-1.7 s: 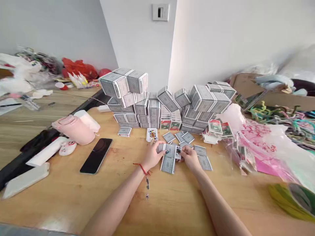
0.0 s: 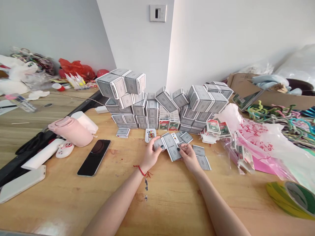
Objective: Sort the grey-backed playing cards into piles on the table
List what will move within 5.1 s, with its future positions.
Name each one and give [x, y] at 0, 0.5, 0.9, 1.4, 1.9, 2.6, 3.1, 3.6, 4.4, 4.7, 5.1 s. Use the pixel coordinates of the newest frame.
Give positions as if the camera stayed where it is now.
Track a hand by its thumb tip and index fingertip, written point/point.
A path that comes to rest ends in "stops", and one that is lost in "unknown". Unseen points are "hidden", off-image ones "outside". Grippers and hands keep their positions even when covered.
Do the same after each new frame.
grey-backed folded card assembly: [170, 146] [169, 152] [166, 158] [167, 153] [168, 156] [172, 159] [171, 158] [173, 161] [174, 162] [170, 160] [169, 159]
left hand: [161, 147]/[160, 138] [164, 150]/[165, 140] [165, 150]/[167, 148] [161, 146]/[161, 141] [164, 148]/[163, 145] [165, 151]/[169, 148] [163, 149]/[165, 150] [167, 153]/[166, 156] [169, 152]/[160, 160] [164, 148]/[158, 156] [163, 146]/[158, 155]
right hand: [179, 149]/[181, 147] [181, 146]/[180, 146] [176, 148]/[176, 152] [175, 151]/[173, 151] [171, 154]/[171, 153] [173, 153]/[171, 150] [172, 154]/[170, 150] [173, 155]/[171, 153] [175, 151]/[172, 152] [181, 147]/[179, 143] [177, 149]/[175, 148]

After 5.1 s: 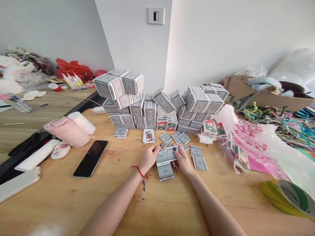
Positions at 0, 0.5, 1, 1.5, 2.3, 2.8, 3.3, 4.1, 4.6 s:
grey-backed folded card assembly: [166, 160] [165, 155] [165, 158] [165, 159] [169, 156] [164, 153] [161, 146] [159, 146] [160, 151]
jack playing card: [149, 136] [149, 136] [149, 136] [149, 136] [170, 142] [173, 142] [181, 144] [180, 147] [178, 150]
left hand: [161, 147]/[155, 155] [155, 145]/[158, 150] [156, 146]/[159, 142] [152, 146]/[156, 141] [163, 154]/[167, 154] [160, 149]/[162, 147] [157, 145]/[156, 142] [155, 143]/[155, 140] [160, 147]/[157, 143]
right hand: [174, 149]/[172, 148] [176, 148]/[177, 145] [175, 149]/[175, 146] [174, 149]/[174, 147] [177, 148]/[174, 147] [175, 148]/[173, 152] [183, 146]/[188, 139] [180, 149]/[182, 148] [176, 151]/[178, 153]

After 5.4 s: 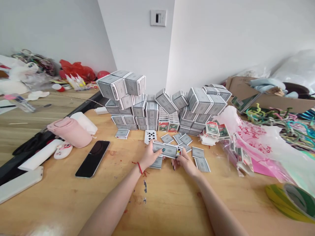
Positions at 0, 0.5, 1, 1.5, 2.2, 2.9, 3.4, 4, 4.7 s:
grey-backed folded card assembly: [163, 153] [165, 152] [168, 148] [165, 149] stops
left hand: [163, 150]/[159, 144] [162, 154]/[164, 152] [153, 146]/[153, 136] [163, 152]/[161, 143] [160, 151]/[158, 142] [162, 152]/[160, 142] stops
right hand: [176, 157]/[177, 155] [188, 148]/[180, 149] [181, 151]/[182, 141] [177, 151]/[179, 154] [183, 151]/[184, 156] [181, 151]/[182, 157] [184, 149]/[185, 154] [180, 152]/[182, 158] [181, 152]/[183, 158]

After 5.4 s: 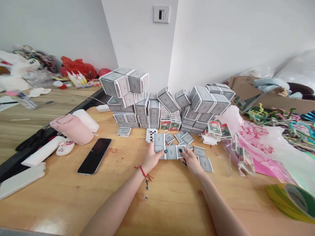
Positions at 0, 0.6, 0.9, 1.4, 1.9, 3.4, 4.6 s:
grey-backed folded card assembly: [167, 149] [167, 149] [166, 149] [166, 150] [167, 150] [168, 150] [165, 155]
left hand: [165, 150]/[161, 142] [165, 149]/[162, 141] [167, 151]/[161, 142] [167, 151]/[162, 142] [168, 152]/[162, 143] [157, 144]/[161, 136] [167, 152]/[167, 143]

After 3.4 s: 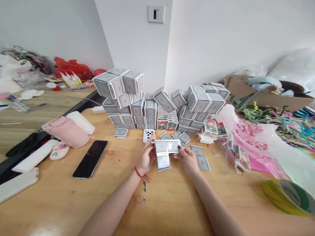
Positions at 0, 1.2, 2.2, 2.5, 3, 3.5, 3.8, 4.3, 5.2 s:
grey-backed folded card assembly: [165, 151] [162, 156] [163, 157] [162, 159] [163, 160] [164, 160] [162, 157] [167, 153] [167, 157]
ten of spades card: [149, 135] [149, 135] [149, 135] [149, 135] [149, 135] [149, 135] [149, 135] [150, 136] [165, 146]
left hand: [154, 145]/[158, 137] [164, 153]/[164, 144] [166, 153]/[166, 150] [167, 154]/[167, 149] [168, 156]/[168, 153] [168, 154]/[170, 152] [162, 149]/[165, 149] [152, 145]/[153, 137] [162, 155]/[166, 148]
right hand: [180, 148]/[179, 150] [177, 150]/[177, 152] [176, 148]/[170, 147] [176, 151]/[170, 148] [176, 152]/[175, 159] [178, 150]/[180, 162] [174, 150]/[172, 159] [175, 150]/[178, 154] [176, 152]/[174, 151]

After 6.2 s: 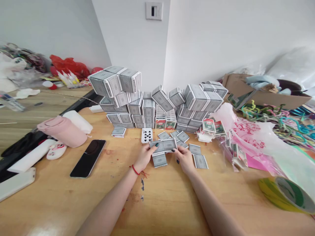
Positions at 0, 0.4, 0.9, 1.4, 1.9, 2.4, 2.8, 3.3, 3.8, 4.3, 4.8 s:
grey-backed folded card assembly: [161, 151] [156, 145] [156, 145] [156, 144] [158, 146] [159, 148] [159, 148] [161, 150] [161, 151] [162, 151] [165, 146]
ten of spades card: [169, 145] [171, 146] [168, 151] [169, 151] [167, 155] [167, 157] [167, 156] [166, 158] [166, 159] [165, 159] [169, 153]
left hand: [158, 147]/[159, 146] [149, 140]/[152, 141] [150, 140]/[152, 141] [148, 140]/[150, 140] [150, 141]/[150, 140] [152, 142]/[152, 138] [151, 141]/[151, 137] [153, 143]/[153, 139] [155, 143]/[154, 139] [154, 143]/[154, 140] [151, 143]/[158, 144]
right hand: [173, 149]/[172, 150] [175, 150]/[177, 143] [174, 151]/[173, 149] [174, 151]/[174, 150] [172, 154]/[173, 156] [171, 155]/[169, 155] [171, 153]/[169, 154] [167, 156]/[168, 160] [164, 156]/[168, 163] [163, 156]/[166, 164] [169, 151]/[170, 157]

